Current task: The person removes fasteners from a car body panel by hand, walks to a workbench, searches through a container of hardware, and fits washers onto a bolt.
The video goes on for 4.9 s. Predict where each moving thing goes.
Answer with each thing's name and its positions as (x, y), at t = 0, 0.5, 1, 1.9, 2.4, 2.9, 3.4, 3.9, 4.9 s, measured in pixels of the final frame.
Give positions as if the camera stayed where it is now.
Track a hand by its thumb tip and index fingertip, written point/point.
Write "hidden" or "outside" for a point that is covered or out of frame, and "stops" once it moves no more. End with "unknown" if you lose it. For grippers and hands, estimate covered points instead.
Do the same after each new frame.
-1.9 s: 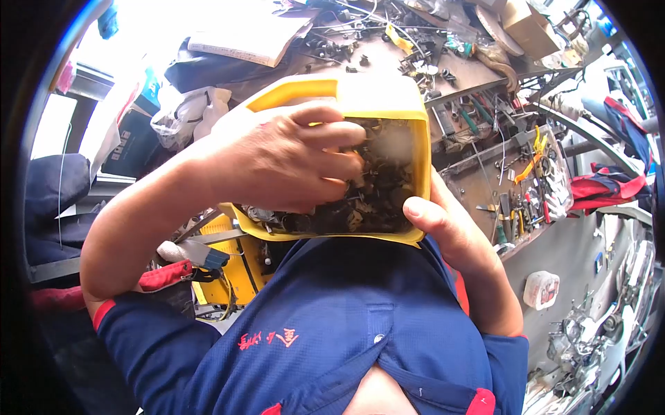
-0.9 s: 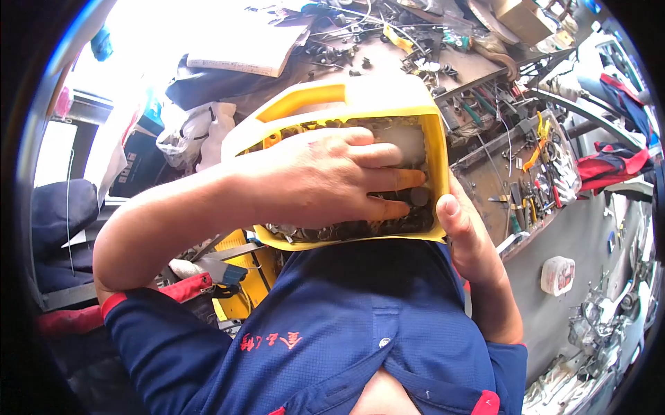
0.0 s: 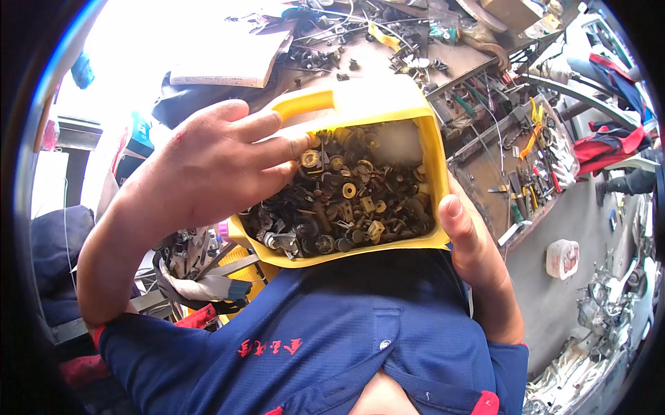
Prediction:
yellow cut-open jug of hardware: (341, 172) (342, 172) (342, 171) (339, 165) (338, 165) (336, 164) (336, 161) stops
left hand: (269, 171)/(277, 165) (337, 188)/(339, 180) (287, 174)/(300, 164) (308, 153)/(328, 148) (305, 164)/(313, 157) (348, 192)/(379, 175) (345, 222)/(378, 195) (338, 169)/(338, 149) (365, 172)/(357, 136)
right hand: (450, 194)/(414, 150) (450, 190)/(415, 152) (446, 200)/(418, 150) (442, 224)/(422, 149) (442, 223)/(422, 146) (440, 220)/(426, 148) (438, 219)/(424, 149) (437, 215)/(423, 142) (444, 215)/(427, 143)

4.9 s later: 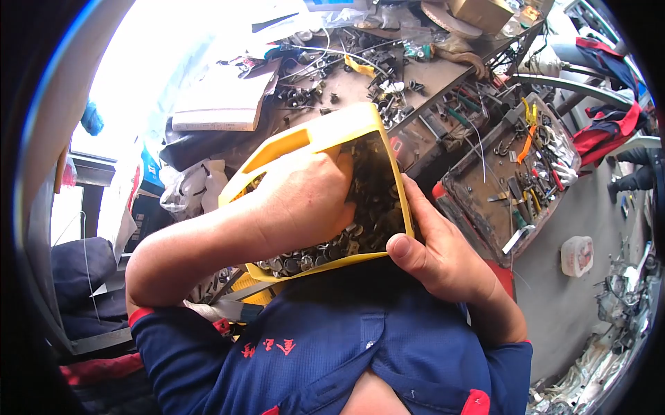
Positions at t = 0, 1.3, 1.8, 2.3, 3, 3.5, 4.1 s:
yellow cut-open jug of hardware: (320, 192) (309, 181) (283, 160) stops
silver bolt with washer: hidden hidden (370, 121) (507, 175) (572, 335) (590, 372) (597, 358)
small dark clip nut: hidden hidden hidden hidden (554, 331) (585, 371) (593, 361)
left hand: (341, 204)/(334, 171) (306, 206)/(324, 153) (329, 220)/(355, 136) (492, 157)/(492, 169) (556, 323)/(557, 327) (585, 372)/(584, 370) (594, 360)/(594, 358)
right hand: (394, 243)/(397, 171) (378, 180)/(379, 153) (378, 89)/(351, 76) (516, 164)/(505, 164) (573, 337)/(575, 326) (590, 374)/(593, 367) (599, 361)/(600, 357)

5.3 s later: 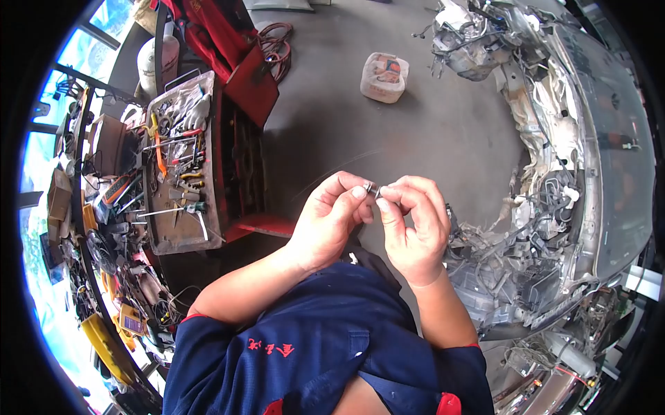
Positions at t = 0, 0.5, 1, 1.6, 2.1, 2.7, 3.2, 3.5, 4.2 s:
silver bolt with washer: (370, 188) (465, 168) (484, 85) outside outside outside stops
small dark clip nut: (378, 193) (473, 172) (486, 89) outside outside outside outside outside outside
left hand: (358, 187)/(368, 191) (461, 171)/(462, 176) (479, 88)/(479, 81) outside outside outside outside outside outside
right hand: (381, 197)/(388, 191) (475, 178)/(478, 173) (486, 94)/(483, 86) outside outside outside outside outside outside

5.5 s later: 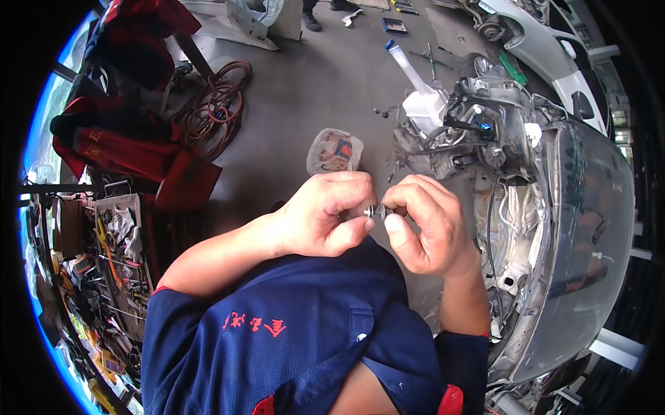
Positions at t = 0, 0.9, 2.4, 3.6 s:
silver bolt with washer: (371, 212) (383, 189) (312, 116) outside
small dark clip nut: (383, 212) (391, 195) hidden hidden
left hand: (368, 223)/(354, 215) (375, 202)/(359, 199) (308, 109)/(304, 125) outside
right hand: (390, 214)/(395, 209) (401, 198)/(403, 177) (351, 146)/(348, 134) outside

